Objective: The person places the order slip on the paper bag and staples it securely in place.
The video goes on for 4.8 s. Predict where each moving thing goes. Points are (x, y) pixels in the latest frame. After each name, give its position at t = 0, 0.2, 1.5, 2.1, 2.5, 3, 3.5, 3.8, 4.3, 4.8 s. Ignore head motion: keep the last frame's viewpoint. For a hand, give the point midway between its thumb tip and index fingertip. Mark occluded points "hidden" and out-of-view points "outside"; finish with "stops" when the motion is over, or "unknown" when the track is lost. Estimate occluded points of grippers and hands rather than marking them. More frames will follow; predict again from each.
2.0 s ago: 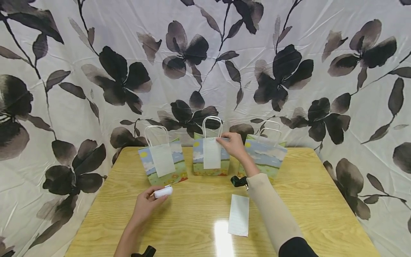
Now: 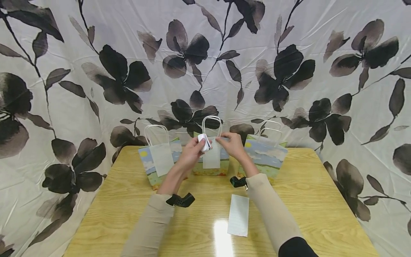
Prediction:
small white stapler: (204, 142) (209, 136) (213, 132) (213, 134) (212, 135) (211, 134) (210, 135) (210, 135) (210, 136) (198, 130)
left hand: (201, 138) (206, 136) (210, 135) (210, 137) (209, 138) (207, 137) (206, 137) (206, 136) (206, 138) (196, 131)
right hand: (211, 139) (211, 139) (211, 138) (206, 142) (205, 142) (204, 142) (205, 143) (205, 143) (203, 145) (206, 140)

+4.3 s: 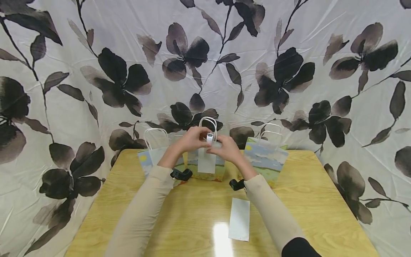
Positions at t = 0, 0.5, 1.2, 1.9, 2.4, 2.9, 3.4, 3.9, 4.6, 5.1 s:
small white stapler: (210, 138) (199, 133) (176, 199) (167, 218) (161, 220) (159, 218) (155, 220) (151, 220) stops
left hand: (206, 140) (196, 134) (172, 195) (164, 212) (159, 216) (156, 214) (151, 216) (146, 215) (137, 209) (164, 211)
right hand: (203, 147) (206, 143) (204, 142) (205, 143) (203, 143) (204, 142) (208, 138) (216, 157) (229, 188) (240, 194)

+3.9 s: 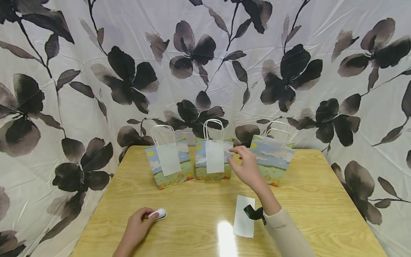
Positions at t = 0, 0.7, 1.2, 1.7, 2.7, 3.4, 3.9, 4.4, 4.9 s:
white paper order slip: (244, 216) (244, 216) (244, 216) (244, 216) (247, 216) (252, 210) (260, 196) (263, 179) (266, 169)
left hand: (153, 210) (144, 203) (170, 206) (199, 216) (215, 220) (215, 221) (215, 215) (223, 190) (243, 169)
right hand: (222, 154) (234, 186) (245, 191) (246, 195) (245, 199) (250, 192) (259, 183) (265, 172) (267, 162)

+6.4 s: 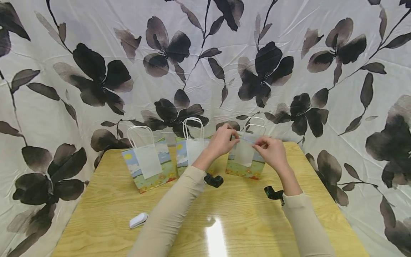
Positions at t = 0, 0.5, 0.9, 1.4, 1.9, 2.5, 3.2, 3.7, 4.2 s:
left hand: (233, 141) (234, 140) (234, 139) (236, 139) (237, 138) (238, 139) (238, 140) (233, 139) (204, 185)

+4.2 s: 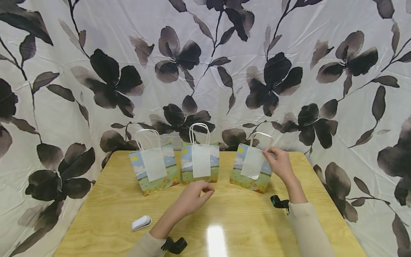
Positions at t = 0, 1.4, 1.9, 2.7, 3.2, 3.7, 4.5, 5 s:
small white stapler: (141, 223) (141, 223) (143, 221) (150, 208) (175, 198) (207, 188) (233, 156) (246, 146)
left hand: (208, 190) (128, 212) (138, 217) (147, 207) (173, 196) (206, 190) (231, 155) (245, 145)

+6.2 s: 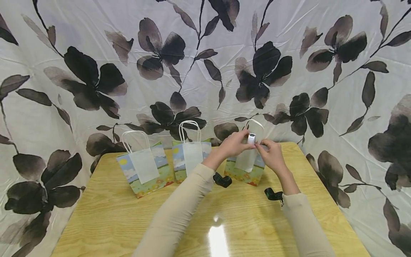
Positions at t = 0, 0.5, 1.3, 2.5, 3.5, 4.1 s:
left hand: (248, 140) (247, 141) (245, 143) (244, 149) stops

